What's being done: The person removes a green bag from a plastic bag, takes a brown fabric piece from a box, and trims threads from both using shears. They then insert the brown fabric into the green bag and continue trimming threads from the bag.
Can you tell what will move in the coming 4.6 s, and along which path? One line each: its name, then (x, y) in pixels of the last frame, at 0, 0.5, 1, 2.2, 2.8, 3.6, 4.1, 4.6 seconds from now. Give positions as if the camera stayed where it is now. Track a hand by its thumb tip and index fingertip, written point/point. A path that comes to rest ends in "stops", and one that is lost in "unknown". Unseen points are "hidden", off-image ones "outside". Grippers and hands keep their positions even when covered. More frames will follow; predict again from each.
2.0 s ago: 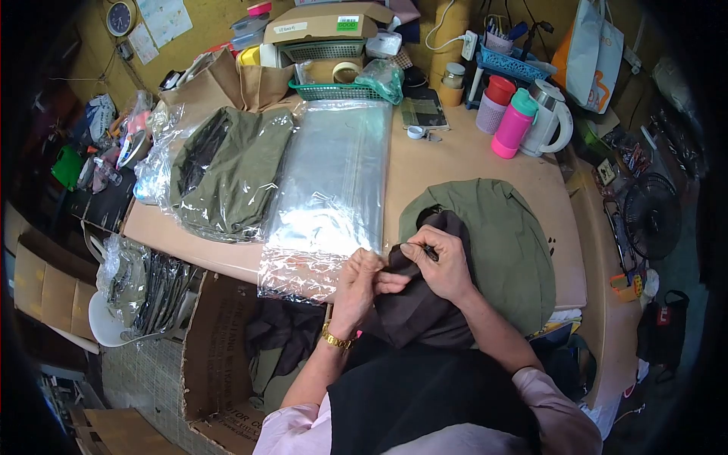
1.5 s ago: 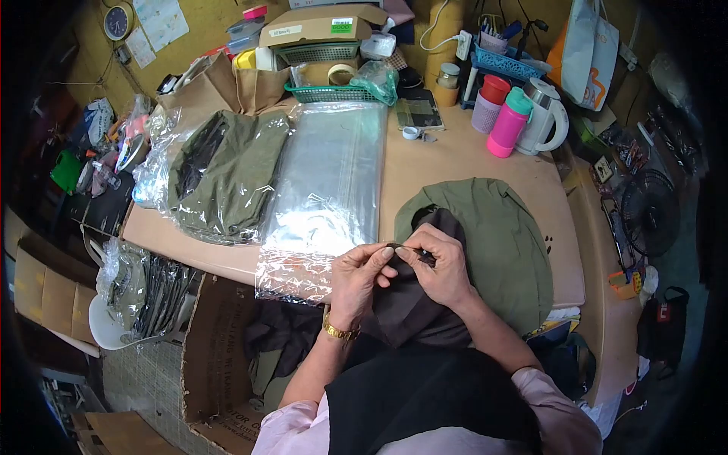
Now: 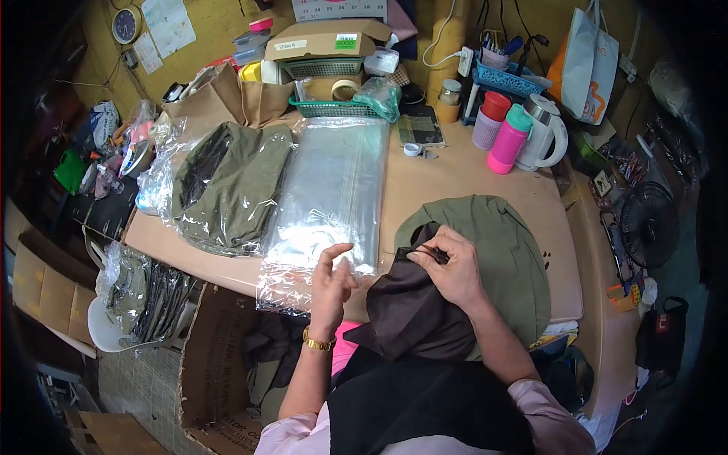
small black thread snips: (432, 254) (445, 260) (426, 257) (441, 242) (434, 249) (417, 249) (429, 244) (439, 241)
left hand: (343, 253)/(349, 243) (333, 243)/(339, 242) (388, 250)/(394, 254) (337, 237)/(346, 234) (390, 253)/(389, 257) (391, 249)/(397, 258) (392, 246)/(384, 231) (371, 246)/(373, 253)
right hand: (412, 254)/(424, 251) (421, 256)/(432, 254) (420, 262)/(426, 246) (419, 243)/(430, 241) (413, 251)/(425, 249) (414, 249)/(421, 235) (413, 243)/(427, 246) (416, 244)/(426, 239)

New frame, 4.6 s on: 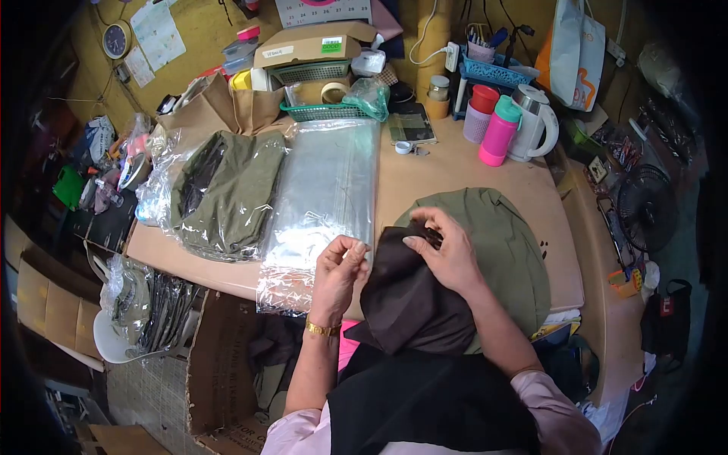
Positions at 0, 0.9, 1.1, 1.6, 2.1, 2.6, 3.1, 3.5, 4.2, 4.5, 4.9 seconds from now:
olive green bag with brown lining: (478, 262) (470, 255) (452, 278) (451, 273) (441, 275) (449, 267) (434, 261) (432, 265) (462, 231) (456, 250) (467, 247)
small black thread snips: (429, 234) (420, 234) (432, 228) (448, 217) (445, 224) (455, 219) (349, 261) (352, 244) (400, 242) (414, 242) (441, 217)
left hand: (362, 243)/(365, 250) (347, 244)/(361, 254) (299, 234)/(308, 223) (290, 230)/(304, 247) (333, 262)/(330, 277) (306, 260)/(312, 282) (290, 251)/(306, 274) (275, 262)/(297, 266) (337, 266)/(343, 271) (386, 242)/(373, 239) (339, 266)/(345, 274)
right hand: (406, 239)/(417, 233) (406, 224)/(416, 222) (405, 226)/(417, 232) (423, 213)/(446, 224) (435, 208)/(431, 215) (441, 214)/(446, 219) (355, 264)/(347, 249) (352, 249)/(353, 233) (399, 209)/(403, 206) (400, 236)/(407, 233) (422, 212)/(424, 221)

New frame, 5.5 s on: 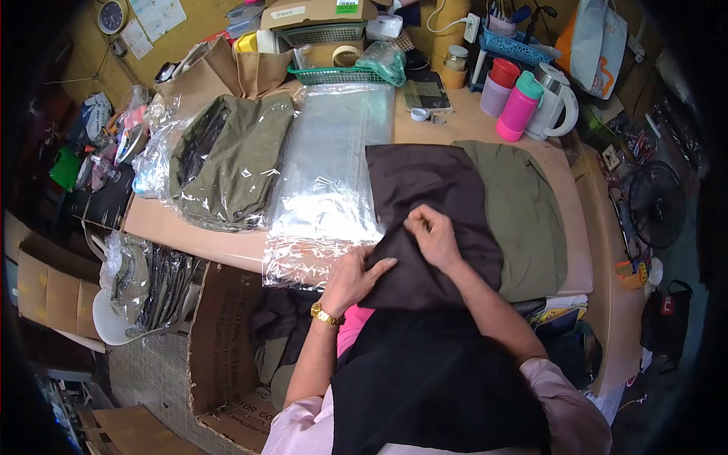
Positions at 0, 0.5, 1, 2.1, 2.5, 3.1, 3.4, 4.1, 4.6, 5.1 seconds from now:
olive green bag with brown lining: (472, 225) (470, 212) (473, 208) (477, 206) (476, 208) (458, 208) (465, 225) (478, 214) (461, 200) (459, 205)
small black thread snips: (425, 222) (386, 255) (400, 247) (391, 253) (395, 254) (424, 178) (434, 145) (498, 86) (430, 224) (437, 236)
left hand: (383, 251)/(373, 255) (372, 271)/(371, 270) (382, 267)/(373, 244) (374, 251)/(379, 252) (383, 259)/(387, 267) (374, 178)/(360, 158) (385, 198)/(379, 177) (409, 230)/(411, 216) (342, 221)/(346, 229) (384, 245)/(362, 231)
right hand: (406, 220)/(411, 224) (379, 248)/(380, 234) (383, 247)/(392, 241) (405, 256)/(401, 243) (403, 251)/(405, 235) (418, 243)/(416, 222) (413, 156)/(415, 155) (479, 73)/(469, 76) (412, 227)/(420, 215) (424, 234)/(430, 227)

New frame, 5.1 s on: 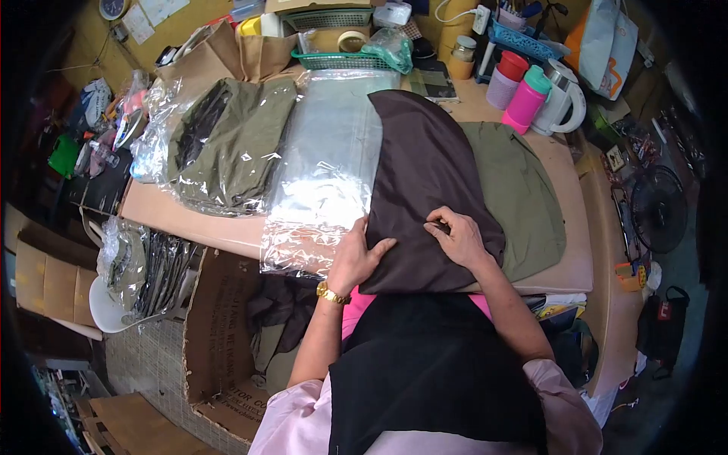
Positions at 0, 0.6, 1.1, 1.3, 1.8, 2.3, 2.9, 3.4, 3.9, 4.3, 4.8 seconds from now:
olive green bag with brown lining: (464, 196) (464, 199) (471, 193) (470, 197) (465, 194) (452, 193) (458, 190) (469, 205) (452, 214) (468, 222) (478, 220)
small black thread snips: (440, 226) (438, 226) (447, 215) (429, 227) (374, 258) (383, 259) (393, 255) (392, 235) (463, 205) (526, 236) (576, 264)
left hand: (386, 233)/(363, 218) (368, 232)/(357, 224) (363, 255)/(362, 265) (362, 253)/(367, 264) (324, 251)/(334, 269) (359, 268)/(354, 275) (373, 282)/(367, 286) (383, 278)/(363, 287) (320, 237)/(314, 223) (525, 285)/(531, 267) (488, 238)/(488, 249)
right hand: (427, 223)/(433, 217) (425, 224)/(435, 217) (433, 217)/(438, 206) (417, 228)/(406, 215) (377, 259)/(375, 251) (378, 258)/(373, 248) (387, 258)/(390, 243) (382, 232)/(392, 218) (455, 201)/(458, 199) (532, 267)/(535, 271) (568, 254)/(567, 259)

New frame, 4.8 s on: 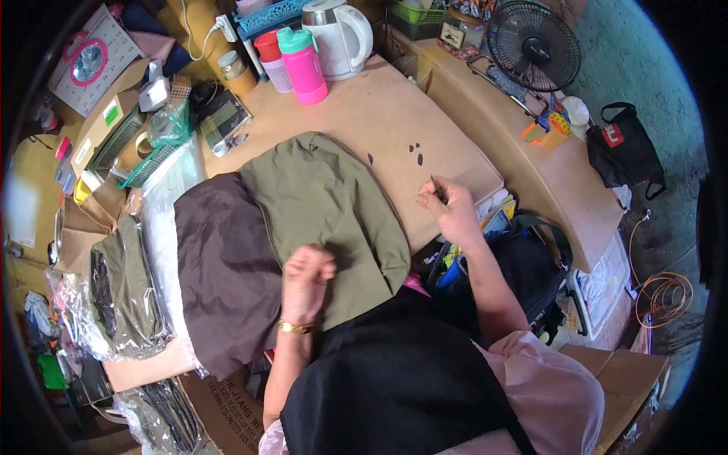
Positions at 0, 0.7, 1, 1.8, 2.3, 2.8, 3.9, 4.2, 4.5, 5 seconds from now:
olive green bag with brown lining: (282, 245) (290, 257) (280, 244) (266, 258) (273, 239) (195, 154) (258, 234) (266, 235) stops
small black thread snips: (439, 191) hidden hidden (333, 213) hidden hidden hidden hidden hidden (268, 194)
left hand: (306, 251)/(313, 259) (306, 234)/(272, 203) (299, 237)/(263, 209) (209, 289)/(186, 274) (150, 218)/(148, 218) (214, 177)/(221, 152) (298, 295)/(264, 262) (295, 298)/(271, 266) (322, 316)/(313, 285) (250, 224)/(242, 216)
right hand: (418, 190)/(425, 194) (349, 146)/(355, 151) (367, 119)/(369, 122) (343, 203)/(315, 195) (289, 81)/(292, 78) unknown

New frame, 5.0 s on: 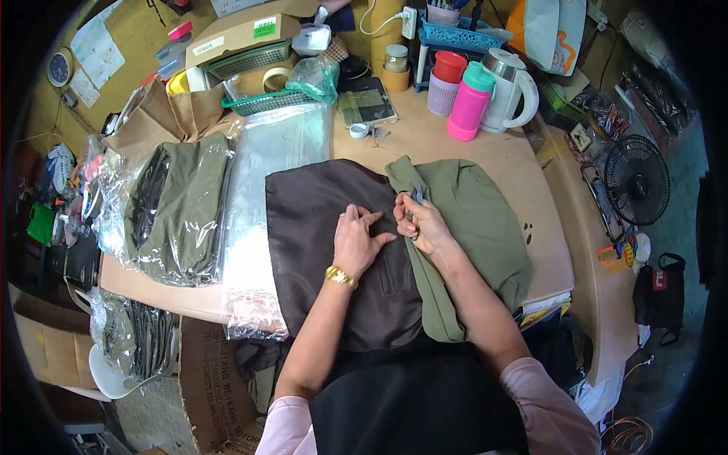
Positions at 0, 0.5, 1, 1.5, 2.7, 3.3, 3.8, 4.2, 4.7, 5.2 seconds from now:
olive green bag with brown lining: (400, 250) (401, 248) (401, 251) (397, 251) (398, 250) (411, 266) (377, 218) (337, 218) (362, 263) (371, 267)
small black thread snips: (414, 207) (414, 206) (388, 223) (382, 227) hidden (390, 143) stops
left hand: (379, 224)/(376, 213) (377, 233)/(369, 213) (360, 218)/(358, 221) (361, 216)/(359, 219) (306, 212)/(322, 228) (362, 281)/(319, 240) (287, 278)/(275, 244) (332, 285)/(347, 270) (366, 263)/(344, 254) (357, 252)/(353, 245)
right hand: (405, 192)/(399, 201) (412, 187)/(398, 200) (383, 227)/(385, 214) (376, 230)/(387, 218) (373, 180)/(371, 171) (318, 213)/(319, 187) outside (459, 221)/(454, 201) (410, 301)/(395, 290) (426, 301)/(428, 277)

